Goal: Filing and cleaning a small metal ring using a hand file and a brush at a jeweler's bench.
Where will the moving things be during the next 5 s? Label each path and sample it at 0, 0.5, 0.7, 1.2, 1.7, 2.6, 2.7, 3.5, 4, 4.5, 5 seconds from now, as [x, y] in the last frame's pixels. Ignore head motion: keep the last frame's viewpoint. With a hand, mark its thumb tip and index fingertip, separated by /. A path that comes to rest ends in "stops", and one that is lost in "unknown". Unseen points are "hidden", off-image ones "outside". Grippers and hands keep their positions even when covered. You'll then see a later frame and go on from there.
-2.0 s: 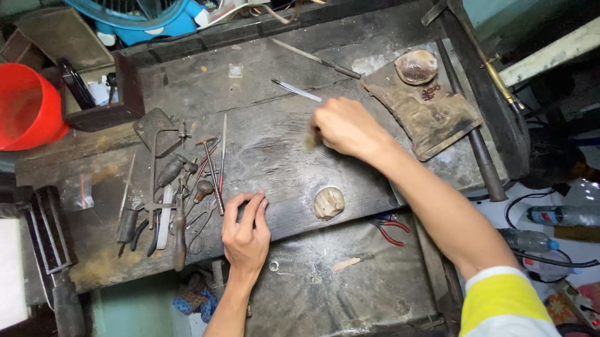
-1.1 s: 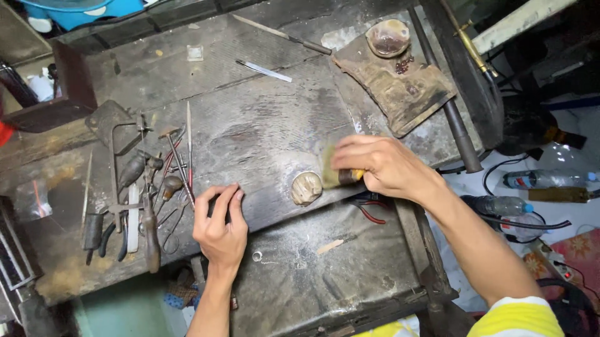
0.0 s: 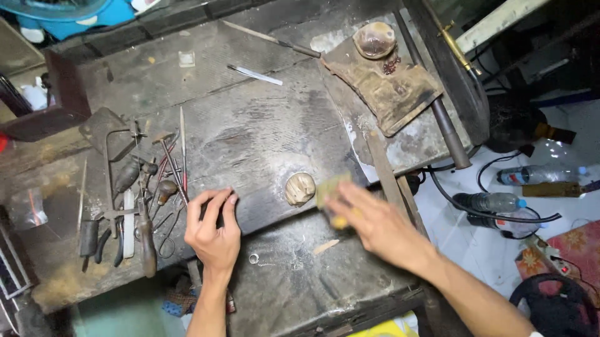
yellow-handled bristle brush: [335, 199] [348, 192] [330, 216] [341, 154] [260, 173] [238, 177] [249, 214] [281, 238] [327, 216] [306, 159] [261, 184]
small silver ring: hidden hidden hidden hidden hidden [185, 211] [182, 213] hidden hidden hidden [200, 209]
left hand: [232, 197]/[228, 191] [234, 196]/[231, 192] [233, 196]/[232, 193] [230, 196]/[227, 192] [227, 195]/[222, 190] [188, 209]/[186, 197] [186, 209]/[185, 197] [190, 207]/[190, 198] [204, 204]/[201, 195] stops
right hand: [360, 207]/[322, 195] [369, 206]/[348, 184] [357, 223]/[336, 204] [342, 162]/[340, 134] [261, 194]/[248, 167] [246, 180]/[240, 181] [270, 220]/[272, 227] [305, 242]/[283, 230] [342, 243]/[319, 220] [328, 169]/[308, 132] [266, 207]/[254, 176]

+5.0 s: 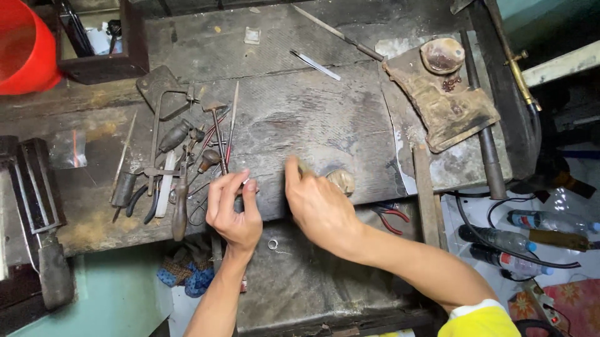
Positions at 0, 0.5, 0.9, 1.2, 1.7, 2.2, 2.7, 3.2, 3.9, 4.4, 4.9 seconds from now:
yellow-handled bristle brush: [304, 168] [334, 186] [338, 191] [340, 194] [390, 188] [347, 220] [372, 217] [348, 217] [363, 126] [306, 180] [290, 215]
small silver ring: [245, 183] [249, 181] [252, 181] hidden hidden hidden hidden hidden hidden hidden [278, 241]
left hand: [251, 176]/[250, 170] [254, 175]/[253, 169] [256, 177]/[254, 171] [254, 176]/[257, 171] [349, 191]/[350, 193] [352, 184]/[345, 189] [342, 185]/[342, 190] [230, 163]/[225, 167] [273, 242]/[285, 223] [286, 246]/[284, 235] [285, 247]/[282, 237]
right hand: [305, 193]/[298, 159] [356, 186]/[336, 180] [358, 219]/[345, 211] [352, 227]/[336, 211] [411, 201]/[388, 182] [365, 237]/[339, 220] [395, 238]/[374, 216] [358, 229]/[339, 213] [353, 140]/[351, 119] [327, 213]/[296, 166] [315, 229]/[293, 204]

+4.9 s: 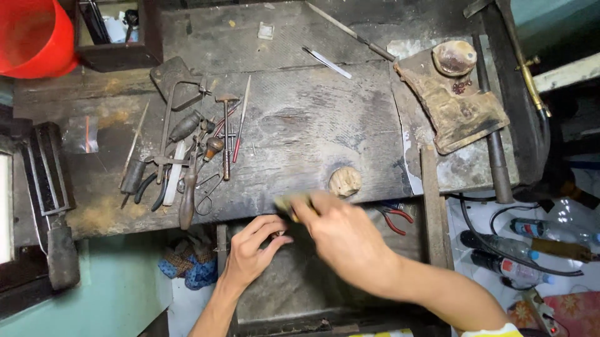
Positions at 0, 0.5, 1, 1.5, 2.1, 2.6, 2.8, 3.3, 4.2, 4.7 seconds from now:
yellow-handled bristle brush: [292, 206] [330, 228] [338, 237] [344, 249] [385, 212] [340, 123] [302, 109] [297, 71] [302, 94] [302, 94]
slim hand file with red handle: [242, 119] [242, 119] [242, 119] [242, 119] [242, 119] [242, 119] [242, 119] [242, 119] [220, 125] [270, 115]
small silver ring: [280, 233] [283, 238] [293, 226] [301, 234] [312, 244] [312, 243] [311, 241] [304, 236] [311, 241] [305, 240]
left hand: [287, 240]/[284, 229] [285, 246]/[281, 232] [294, 234]/[291, 225] [296, 233]/[301, 235] [315, 253]/[315, 240] [318, 252]/[313, 253] [314, 252]/[313, 250] [306, 244]/[304, 240] [315, 251]/[311, 243] [304, 249]/[304, 243]
right hand: [317, 221]/[296, 195] [345, 250]/[331, 223] [344, 250]/[349, 234] [352, 263]/[358, 257] [394, 227]/[414, 190] [358, 127]/[351, 95] [321, 106]/[307, 80] [267, 87]/[269, 80] [213, 111]/[226, 126] [276, 134]/[264, 103]

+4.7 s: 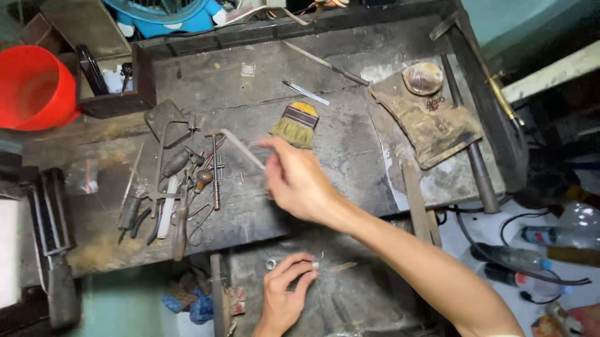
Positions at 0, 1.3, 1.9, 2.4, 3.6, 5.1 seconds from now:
slim hand file with red handle: [255, 160] [357, 242] [334, 239] [332, 225] [332, 239] [329, 222]
small silver ring: [315, 266] [329, 209] stops
left hand: [315, 275]/[315, 269] [330, 219]/[330, 205] [327, 215]/[324, 210] [328, 214]/[324, 209] [328, 214]/[321, 204] [325, 214]/[319, 205]
right hand: [271, 170]/[257, 145] [361, 263]/[364, 240] [340, 267]/[339, 246] [343, 250]/[339, 233] [334, 263]/[334, 243] [336, 243]/[334, 222]

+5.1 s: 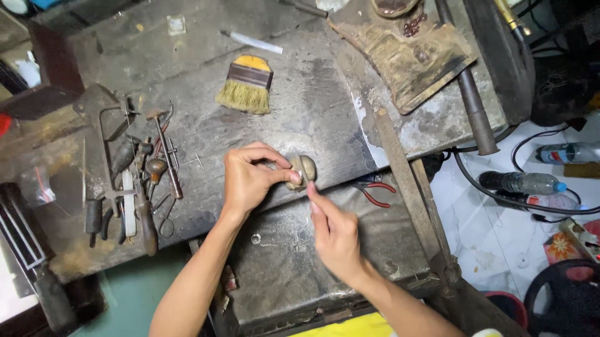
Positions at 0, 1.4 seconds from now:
slim hand file with red handle: [307, 182] [299, 172]

